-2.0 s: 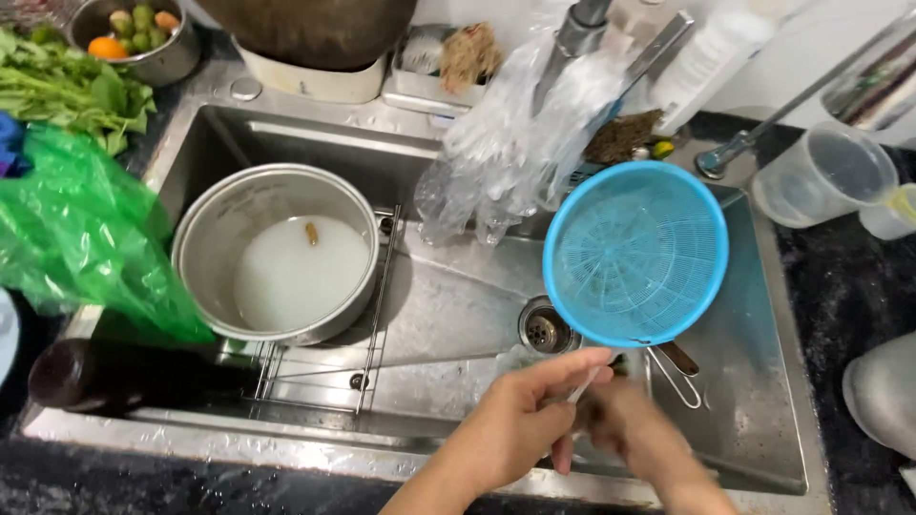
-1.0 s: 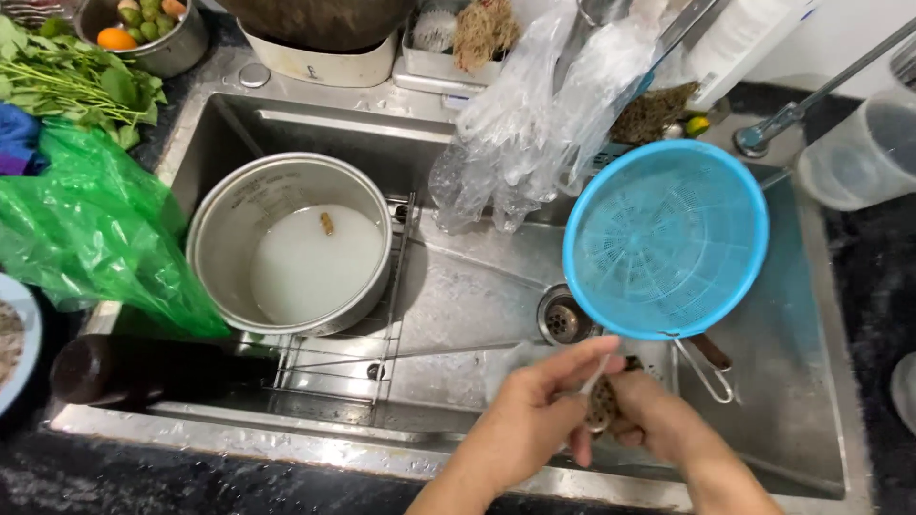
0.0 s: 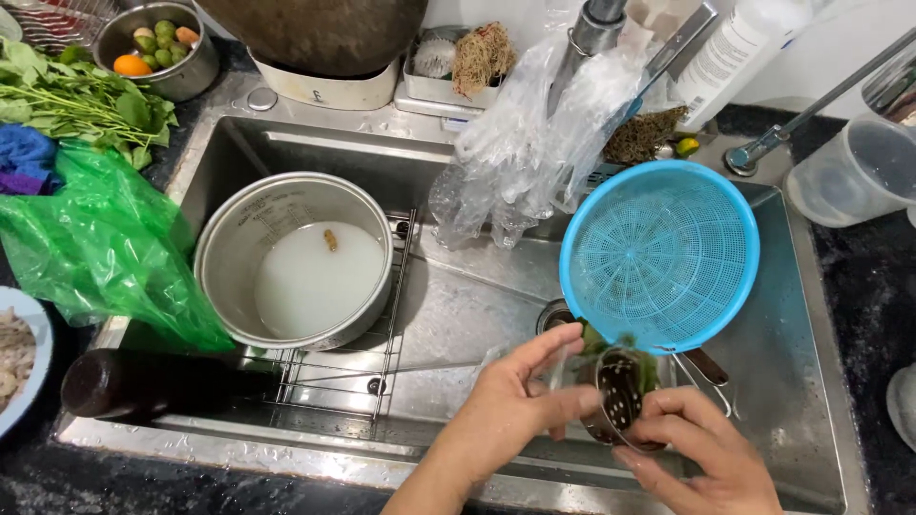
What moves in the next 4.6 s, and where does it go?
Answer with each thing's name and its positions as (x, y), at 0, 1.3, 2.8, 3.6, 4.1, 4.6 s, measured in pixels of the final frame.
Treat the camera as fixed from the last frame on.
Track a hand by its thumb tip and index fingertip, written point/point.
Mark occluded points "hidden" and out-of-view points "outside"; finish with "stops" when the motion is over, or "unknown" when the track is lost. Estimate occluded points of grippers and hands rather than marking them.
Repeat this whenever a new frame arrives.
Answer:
round metal sink strainer: (624, 393) (574, 377) (622, 381) (612, 343) (612, 346) (601, 329)
clear plastic bag with green scraps: (551, 375) (484, 392) (487, 363) (486, 355) (492, 350) (474, 346)
left hand: (590, 401)/(588, 339) (559, 380)/(582, 346) (581, 368)/(615, 334) (571, 358)/(582, 291) (563, 359)/(584, 294) (551, 346)/(559, 279)
right hand: (624, 461)/(635, 437) (587, 397)/(586, 378) (673, 430)/(624, 360) (635, 361)/(628, 327) (619, 408)/(610, 358) (596, 387)/(596, 338)

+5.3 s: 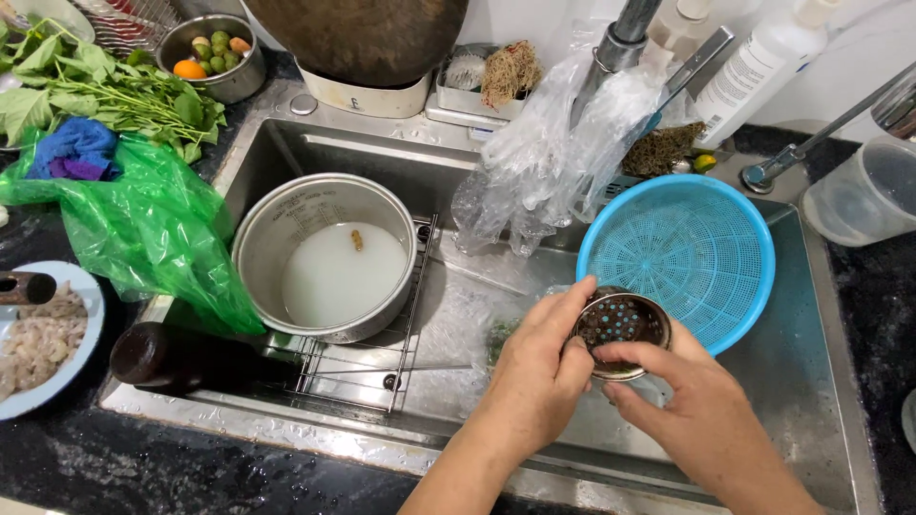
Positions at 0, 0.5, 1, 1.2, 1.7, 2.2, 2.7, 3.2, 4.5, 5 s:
round metal sink strainer: (624, 335) (602, 324) (583, 303) (605, 304) (616, 306) (615, 293) (623, 308) (530, 331) (567, 311) (555, 307)
clear plastic bag with green scraps: (501, 340) (501, 338) (485, 333) (491, 328) (572, 379) (600, 380) hidden hidden (507, 321) (527, 342)
left hand: (573, 342)/(586, 279) (573, 336)/(584, 274) (555, 319)/(562, 263) (559, 321)/(573, 264) (570, 322)/(589, 264) (561, 306)/(582, 251) (563, 320)/(584, 267) (500, 360)/(513, 319) (499, 329)/(506, 293) (523, 344)/(535, 312)
right hand: (605, 392)/(602, 341) (598, 374)/(600, 342) (676, 364)/(664, 351) (641, 364)/(632, 369) (593, 391)/(603, 384) (619, 317)/(617, 302) (557, 367)/(562, 360) (557, 402)/(544, 354) (626, 383)/(597, 358) (606, 367)/(592, 360)

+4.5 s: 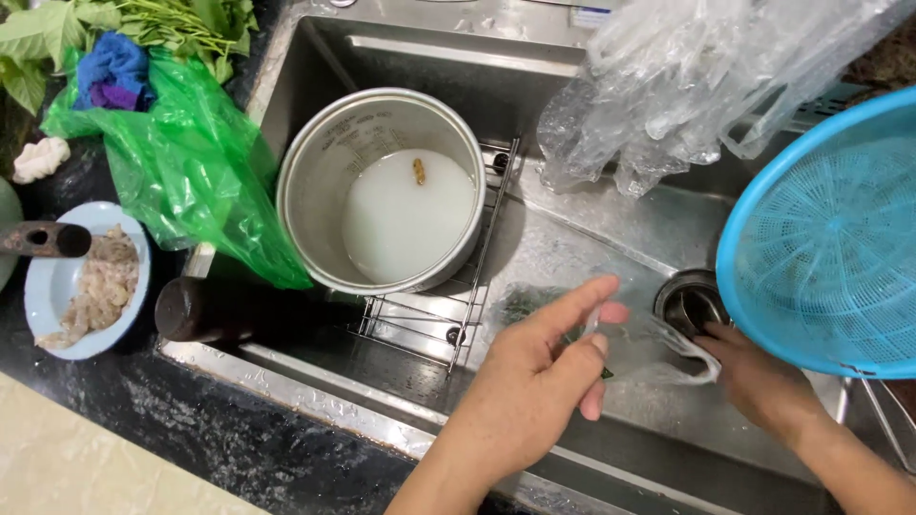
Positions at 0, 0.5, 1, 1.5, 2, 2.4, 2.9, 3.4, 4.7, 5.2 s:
blue plastic colander: (844, 240) (844, 240) (844, 240) (844, 240) (820, 249) (743, 321) stops
clear plastic bag with green scraps: (608, 332) (636, 373) (621, 350) (634, 345) (604, 373) (622, 424) (643, 508) (710, 457) outside outside
left hand: (597, 348)/(611, 285) (635, 383)/(654, 322) (688, 399)/(713, 336) (705, 395)/(726, 330) (686, 417)/(705, 348) (733, 469)/(748, 386) outside/(833, 424) (733, 482)/(836, 381) (837, 264)/(835, 208) (808, 284)/(821, 246)
right hand: (737, 371)/(701, 334) (714, 350)/(695, 337) (706, 353)/(706, 355) (804, 428)/(788, 414) (821, 485)/(827, 482) outside (745, 410)/(741, 381) (723, 437)/(728, 431) outside outside

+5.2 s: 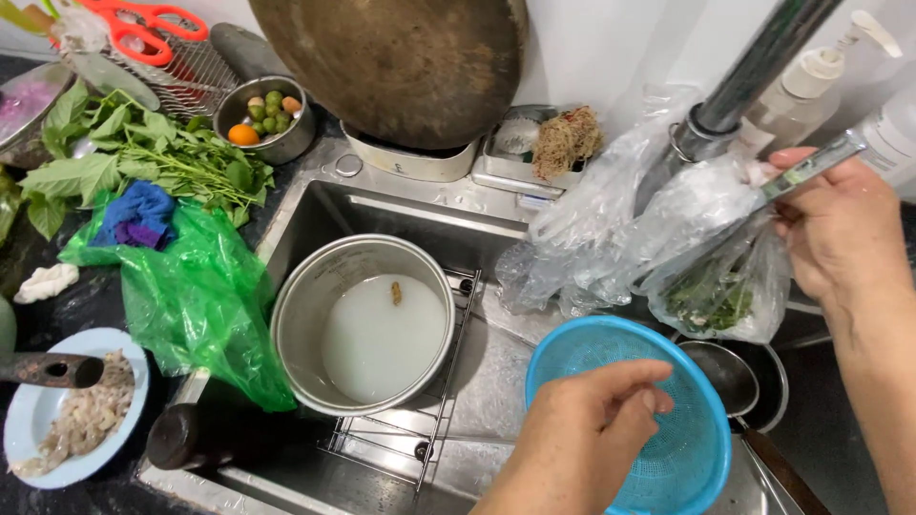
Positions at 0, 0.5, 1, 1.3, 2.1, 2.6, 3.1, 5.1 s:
clear plastic bag with green scraps: (719, 283) (772, 288) (772, 275) (765, 271) (764, 256) (735, 289) (724, 311) (724, 311)
crumpled clear plastic bag: (684, 222) (729, 177) (771, 134) (772, 131) (777, 114) (779, 144) hidden (698, 236)
chrome faucet spout: (766, 60) (766, 60) (766, 60) (766, 60) (766, 60) (766, 60) (836, 17) outside
left hand: (648, 397)/(660, 371) (781, 174)/(771, 172) (734, 142)/(718, 140) (729, 133)/(719, 138) (735, 113)/(732, 112) (749, 179)/(738, 183) (898, 162)/(892, 116) (720, 353)/(721, 339)
right hand: (781, 178)/(783, 159) (857, 219)/(869, 195) (816, 212)/(846, 189) (787, 191)/(813, 170) (786, 157)/(798, 129) (749, 186)/(747, 168) outside (897, 137)/(915, 24)

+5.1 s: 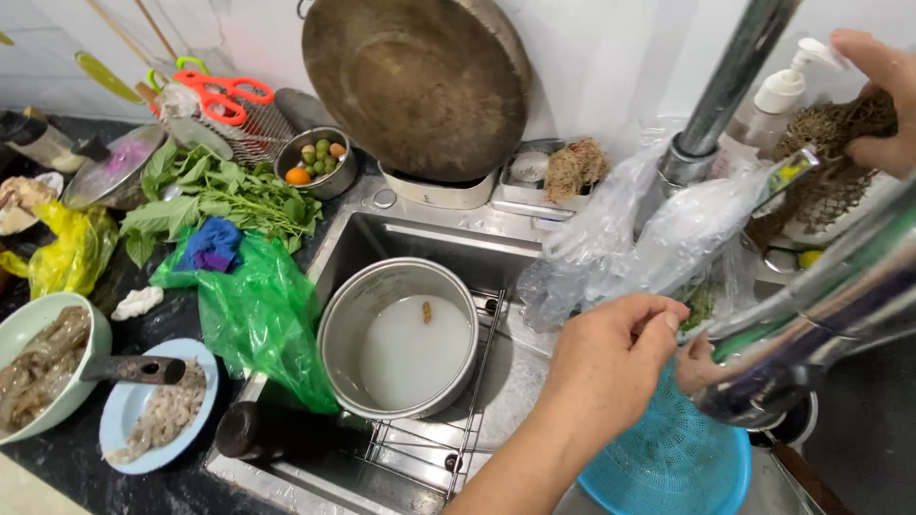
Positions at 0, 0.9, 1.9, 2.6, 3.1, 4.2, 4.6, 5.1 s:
blue plastic colander: (667, 451) (635, 413) (625, 396) (773, 477) (669, 388) (687, 466) (686, 419) (694, 439)
brown mesh scrubbing cloth: (827, 157) (829, 144) (658, 425) (644, 432) (664, 415) (665, 393) (668, 387) (649, 406)
left hand: (666, 317)/(674, 310) (695, 402)/(689, 394) (536, 392)/(531, 363) outside/(595, 429) (572, 476)/(559, 401) outside/(558, 413) (569, 495)/(556, 401) (577, 508)/(555, 401)
right hand: (853, 136)/(843, 40) (912, 140)/(910, 74) (709, 433)/(702, 369) (647, 430)/(637, 392) (658, 430)/(644, 393) (680, 417)/(676, 389) (659, 398)/(660, 378) (660, 424)/(673, 377)

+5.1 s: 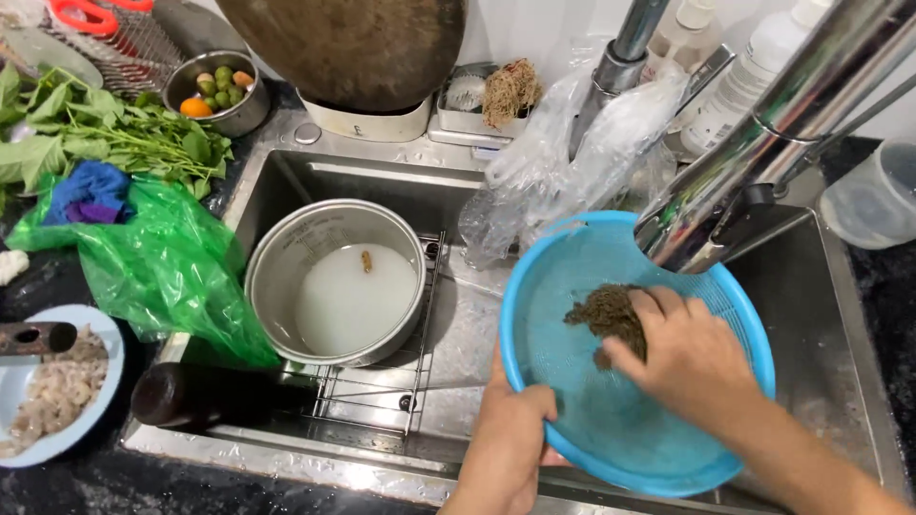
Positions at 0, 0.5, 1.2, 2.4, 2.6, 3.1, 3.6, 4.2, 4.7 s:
blue plastic colander: (637, 353) (644, 346) (703, 356) (574, 374) (587, 376) (596, 362) (596, 384) (595, 379) (558, 406)
brown mesh scrubbing cloth: (608, 320) (661, 381) (609, 252) (698, 320) (641, 334) (779, 281) (665, 284) (653, 269) (579, 309)
left hand: (558, 409)/(528, 321) (554, 410)/(535, 331) (574, 405)/(560, 326) (544, 320)/(531, 296) (541, 295)/(547, 292) (516, 295)/(532, 319) (500, 304)/(533, 322) (559, 298)/(558, 312) (551, 278)/(551, 315)
right hand: (619, 335)/(629, 292) (672, 377)/(657, 352) (615, 280)/(617, 254) (729, 320)/(723, 283) (650, 358)/(649, 324) (772, 266)/(777, 244) (644, 291)/(664, 271) (614, 271)/(627, 257) (583, 286)/(594, 275)

